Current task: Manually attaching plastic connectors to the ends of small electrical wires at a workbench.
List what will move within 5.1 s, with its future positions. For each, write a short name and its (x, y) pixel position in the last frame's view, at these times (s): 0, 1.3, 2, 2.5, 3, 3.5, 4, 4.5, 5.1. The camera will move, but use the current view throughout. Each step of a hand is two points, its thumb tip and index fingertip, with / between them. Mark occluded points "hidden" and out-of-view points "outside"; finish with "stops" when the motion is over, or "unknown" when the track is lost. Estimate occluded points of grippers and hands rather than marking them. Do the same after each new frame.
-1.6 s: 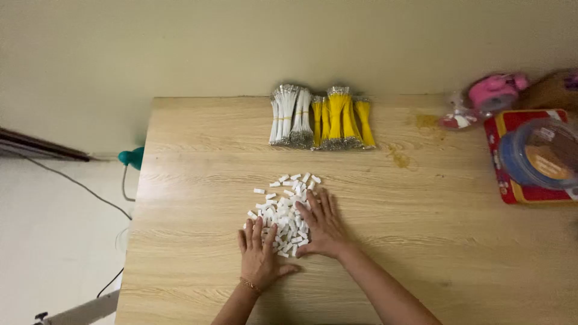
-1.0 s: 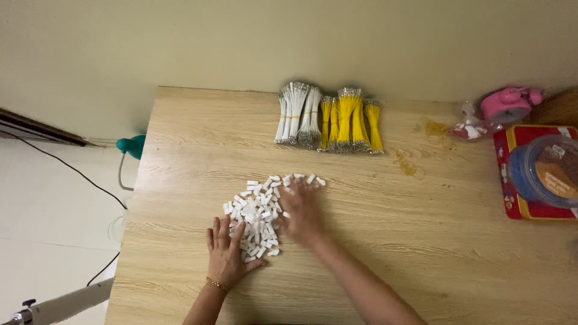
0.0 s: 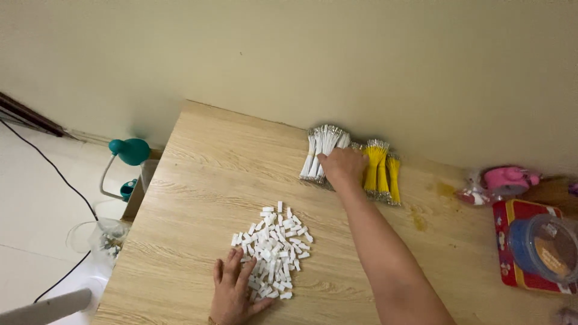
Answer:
bundle of white wires: (327, 149) outside outside outside outside outside outside outside outside
yellow rubber band: hidden (323, 270) (322, 278) (325, 288) (322, 295) (312, 293) (300, 290) (326, 309) (302, 297)
left hand: (275, 300)/(254, 259) outside/(359, 316) outside/(342, 304) outside/(341, 301) (314, 323)/(322, 286) outside/(308, 322) outside/(310, 291) (298, 318)/(302, 282) outside/(308, 286)
right hand: (321, 154)/(336, 167) outside outside outside outside (356, 297)/(345, 302) outside/(316, 322) outside outside/(315, 318)

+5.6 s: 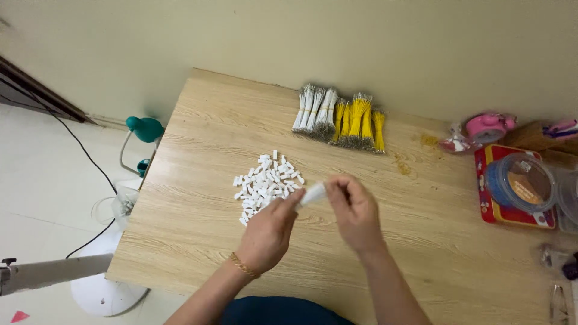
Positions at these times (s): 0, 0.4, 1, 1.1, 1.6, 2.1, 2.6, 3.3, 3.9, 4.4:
pile of white plastic connectors: (266, 184) (266, 184) (266, 184) (266, 184) (266, 184) (266, 184) (266, 184) (260, 185) (252, 193) (252, 193)
bundle of white wires: (304, 199) (288, 204) (309, 198) (318, 213) (302, 227) (344, 224) (341, 231) (335, 240) (314, 247) (319, 254)
yellow rubber band: (289, 200) (288, 202) (311, 215) (325, 208) (374, 180) (404, 164) (404, 171) stops
left hand: (297, 211)/(303, 190) (288, 208)/(296, 182) (299, 214)/(302, 193) (301, 227)/(310, 208) (290, 238)/(302, 229) (336, 234)/(346, 224) (323, 208)/(331, 199) (286, 201)/(292, 187) (299, 204)/(300, 198) (298, 230)/(305, 226)
right hand: (331, 188)/(324, 186) (301, 213)/(295, 204) (329, 198)/(321, 200) (334, 192)/(328, 189) (367, 189)/(363, 191) (407, 164)/(410, 159) (337, 215)/(333, 198) (305, 254)/(311, 228) (311, 245)/(316, 244) (324, 231)/(320, 225)

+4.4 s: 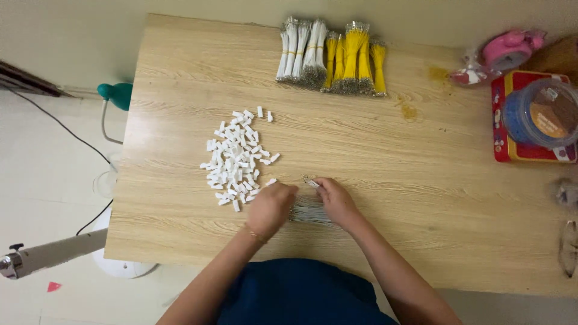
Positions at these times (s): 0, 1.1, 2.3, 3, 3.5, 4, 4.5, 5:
small bunch of white wires: (313, 183) (329, 175) (320, 181) (319, 181) (316, 177) (313, 172) (316, 149) (333, 147)
white plastic connector: hidden hidden (289, 174) (289, 176) (290, 174) (299, 170) (304, 149) (306, 145)
left hand: (290, 193)/(296, 188) (299, 181)/(301, 172) (277, 171)/(287, 162) (279, 177)/(285, 161) (280, 176)/(287, 162) (289, 170)/(296, 160) (277, 127)/(268, 113) (298, 144)/(301, 134)
right hand: (318, 190)/(314, 185) (317, 183)/(320, 179) (307, 186)/(308, 187) (306, 186)/(311, 187) (306, 184)/(309, 182) (310, 177)/(309, 175) (318, 153)/(315, 149) (325, 154)/(325, 148)

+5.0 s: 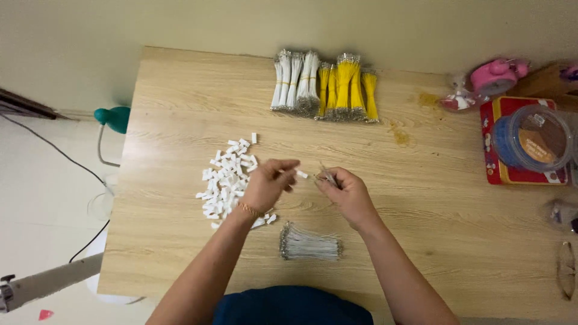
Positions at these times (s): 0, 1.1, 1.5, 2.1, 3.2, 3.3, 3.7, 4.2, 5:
small bunch of white wires: (329, 177) (317, 206) (318, 206) (317, 207) (332, 183) (331, 186) (326, 187) (319, 201) (322, 216)
white plastic connector: (302, 174) (299, 185) (300, 186) (305, 181) (301, 176) (303, 179) (308, 181) (300, 187) (303, 195)
white plastic connector: hidden (290, 202) (288, 203) (295, 204) (305, 183) (306, 186) (305, 189) (304, 196) (308, 205)
white plastic connector: (254, 138) (254, 138) (254, 138) (254, 138) hidden hidden hidden hidden (294, 216)
left hand: (294, 172)/(297, 162) (281, 200)/(287, 190) (278, 199)/(286, 191) (285, 198)/(291, 193) (253, 137)/(253, 131) (258, 141)/(253, 140) (299, 186)/(304, 178) (294, 198)/(299, 198) (281, 198)/(285, 187)
right hand: (321, 183)/(321, 177) (305, 212)/(306, 210) (306, 215)/(306, 211) (306, 212)/(307, 211) (323, 192)/(323, 188) (318, 194)/(319, 189) (313, 197)/(314, 191) (301, 210)/(304, 202) (307, 221)/(308, 217)

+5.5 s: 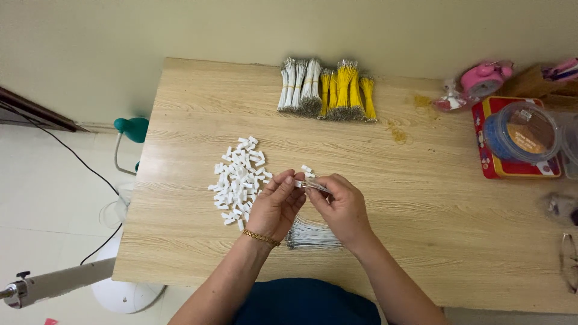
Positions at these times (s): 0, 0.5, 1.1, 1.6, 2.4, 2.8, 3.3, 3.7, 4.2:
small bunch of white wires: (318, 187) (315, 186) (318, 182) (335, 172) (328, 193) (316, 188) (328, 185) (343, 185) (328, 188)
white plastic connector: (306, 168) (306, 168) (307, 170) (309, 165) (305, 169) (295, 170) (301, 168) (306, 166) (312, 164)
white plastic connector: (310, 175) (309, 174) (309, 176) (313, 172) (309, 175) (298, 176) (304, 174) (309, 173) (316, 171)
white plastic connector: hidden hidden hidden hidden hidden (281, 169) (299, 172) (317, 179) (314, 185)
left hand: (288, 178)/(290, 171) (294, 181)/(295, 176) (287, 168)/(281, 156) (267, 163)/(262, 158) (265, 170)/(266, 165) (275, 169)/(283, 157) (288, 172)/(293, 159) (308, 178)/(311, 168) (305, 186)/(308, 180)
right hand: (308, 190)/(309, 188) (310, 190)/(310, 189) (319, 185)/(317, 185) (329, 176)/(328, 167) (318, 198)/(316, 198) (301, 190)/(301, 189) (315, 188)/(317, 189) (331, 187)/(332, 187) (321, 192)/(321, 191)

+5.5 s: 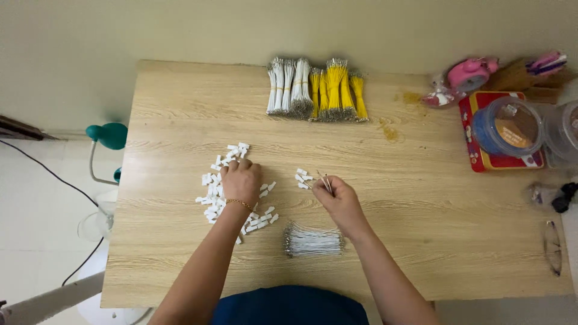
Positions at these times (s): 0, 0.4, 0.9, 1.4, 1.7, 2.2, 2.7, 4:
small bunch of white wires: (326, 184) (320, 197) (327, 210) (327, 231) (324, 225) (315, 226) (314, 195) (326, 206)
white plastic connector: (302, 172) (300, 177) (297, 188) (296, 202) (297, 202) (299, 191) (303, 176) hidden
white plastic connector: (307, 178) (305, 183) hidden hidden hidden (305, 197) (309, 182) hidden
white plastic connector: (299, 178) (297, 184) hidden hidden hidden (296, 198) (301, 182) hidden
white plastic connector: (303, 186) (301, 191) hidden hidden hidden (301, 205) (304, 190) hidden
white plastic connector: hidden hidden (298, 198) (294, 206) (296, 212) (298, 214) (304, 193) hidden
left hand: (255, 173)/(256, 171) (275, 186)/(270, 180) (291, 197)/(292, 188) (286, 209)/(290, 193) (291, 211)/(292, 195) (292, 212)/(291, 201) (255, 186)/(254, 180) (296, 205)/(295, 185)
right hand: (315, 192)/(316, 188) (308, 199)/(307, 193) (316, 214)/(313, 211) (317, 234)/(315, 229) (312, 229)/(310, 224) (309, 230)/(309, 235) (316, 202)/(313, 200) (310, 208)/(309, 200)

